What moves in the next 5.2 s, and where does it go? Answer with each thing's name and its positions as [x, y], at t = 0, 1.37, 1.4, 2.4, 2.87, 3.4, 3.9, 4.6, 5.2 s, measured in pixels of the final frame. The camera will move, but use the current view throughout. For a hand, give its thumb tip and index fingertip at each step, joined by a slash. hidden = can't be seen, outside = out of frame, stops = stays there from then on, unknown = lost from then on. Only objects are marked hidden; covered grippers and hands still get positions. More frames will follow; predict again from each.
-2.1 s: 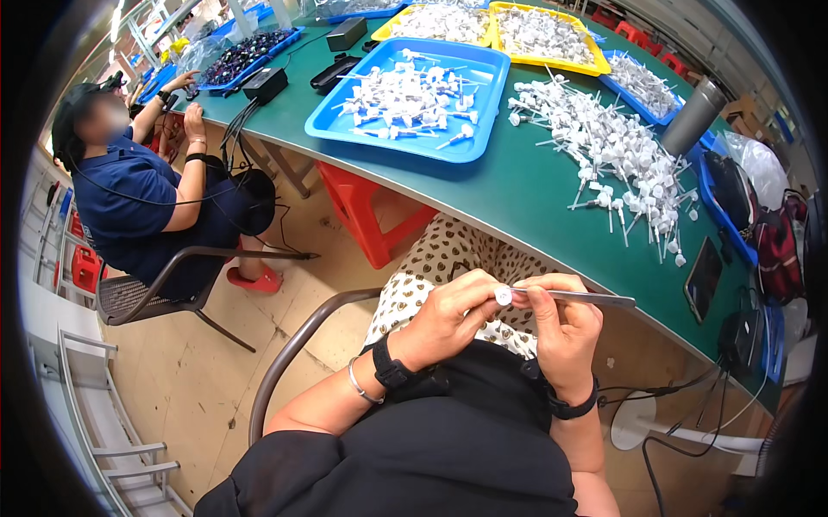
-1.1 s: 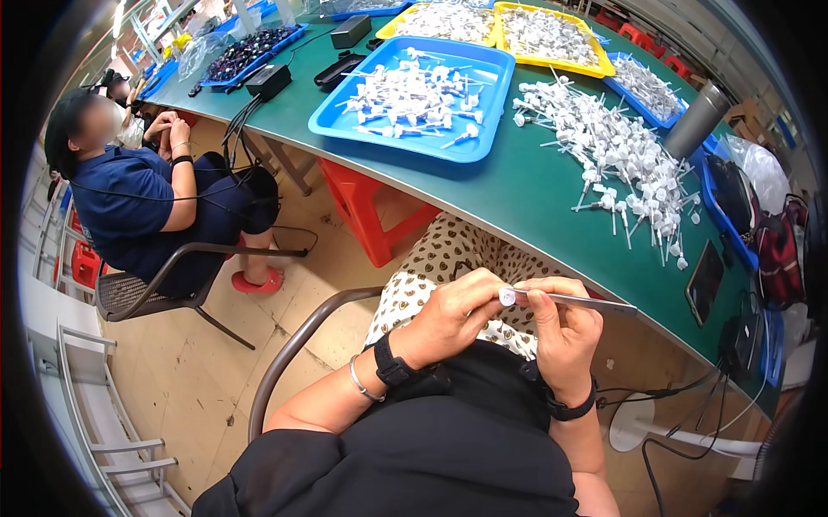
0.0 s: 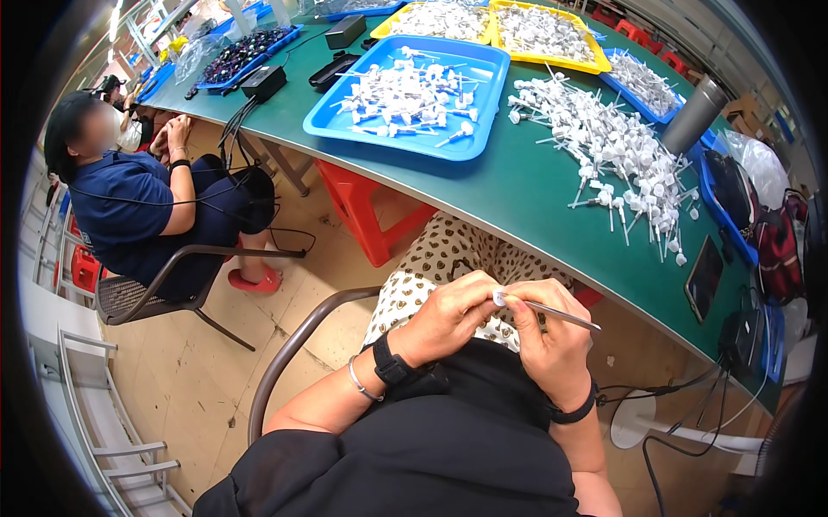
metal tweezers: [554, 313] [675, 288] [676, 286] [589, 300] [584, 297] stops
white plastic part with stem: [585, 176] hidden hidden [513, 287] [511, 283] [512, 286] stops
left hand: [497, 302]/[506, 293] [580, 183]/[577, 180] [579, 180]/[576, 177] [511, 297]/[519, 288] [508, 293]/[517, 283] [508, 295]/[516, 283] stops
right hand: [512, 298]/[515, 293] [662, 272]/[651, 259] [662, 272]/[651, 258] [550, 289]/[549, 276] [540, 286]/[541, 279] stops

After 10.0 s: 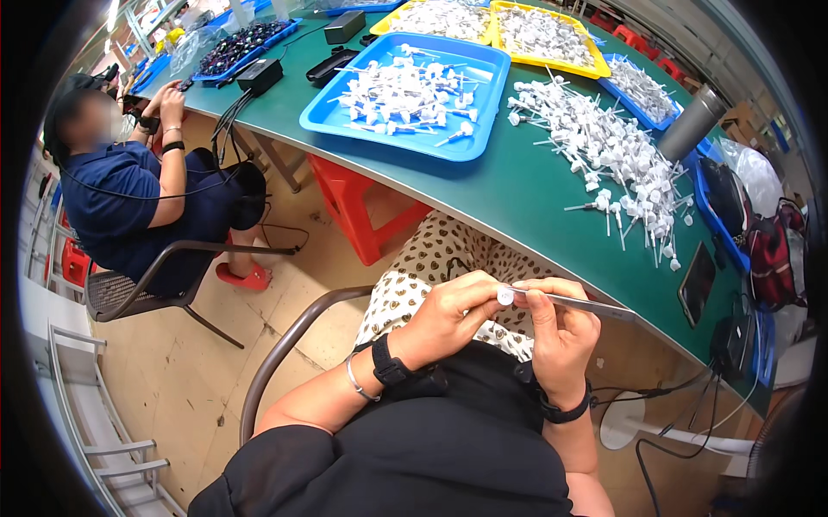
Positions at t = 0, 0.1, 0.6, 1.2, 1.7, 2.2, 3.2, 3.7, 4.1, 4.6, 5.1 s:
metal tweezers: [574, 302] [576, 301] [575, 298] [575, 298] [574, 300] [583, 303] [590, 292] [594, 289] [639, 289] [686, 291] [662, 286]
white plastic part with stem: [505, 295] [505, 295] [505, 295] [506, 297] [505, 299] [501, 291] [499, 260] [491, 250] [485, 159] hidden hidden
white plastic part with stem: [599, 204] [599, 204] [599, 204] [599, 204] [599, 204] [599, 204] [599, 204] [599, 204] [599, 204] [589, 202] [579, 200]
left hand: [501, 303]/[513, 291] [501, 305]/[512, 293] [501, 305]/[511, 293] [501, 306]/[512, 294] [502, 307]/[514, 295] [502, 299]/[515, 292] [500, 267]/[512, 274] [492, 246]/[506, 261] [490, 170]/[491, 183] [579, 207]/[568, 201] [578, 216]/[569, 216]
right hand: [528, 293]/[528, 286] [530, 292]/[530, 286] [530, 290]/[530, 284] [529, 287]/[527, 286] [526, 291]/[525, 289] [536, 292]/[537, 282] [556, 282]/[557, 271] [561, 280]/[561, 269] [617, 275]/[614, 263] [679, 277]/[668, 262] [649, 272]/[636, 259]

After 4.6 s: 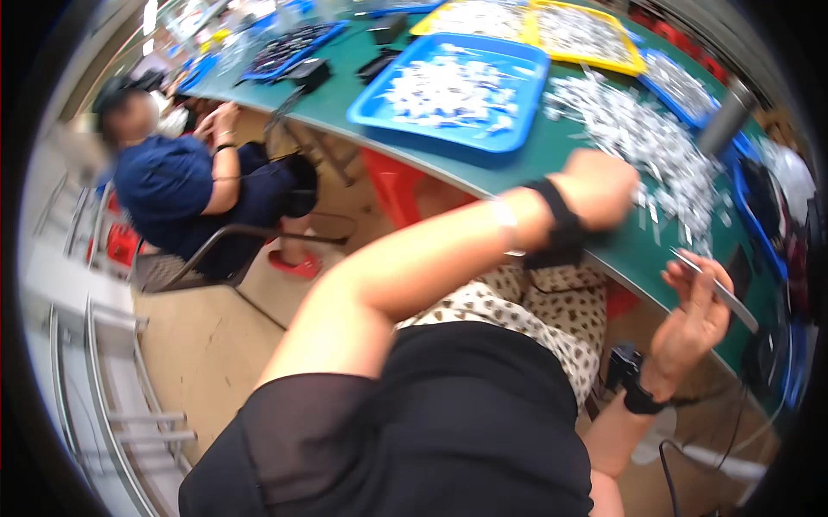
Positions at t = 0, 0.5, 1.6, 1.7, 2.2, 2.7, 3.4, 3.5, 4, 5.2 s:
metal tweezers: [717, 290] [692, 282] [607, 291] stops
white plastic part with stem: [623, 194] [611, 191] [546, 269] [540, 276] stops
right hand: [710, 273]/[700, 258] [679, 266]/[668, 253] [567, 279]/[568, 270] [571, 279]/[570, 270] [572, 278]/[572, 269] [567, 276]/[565, 271] stops

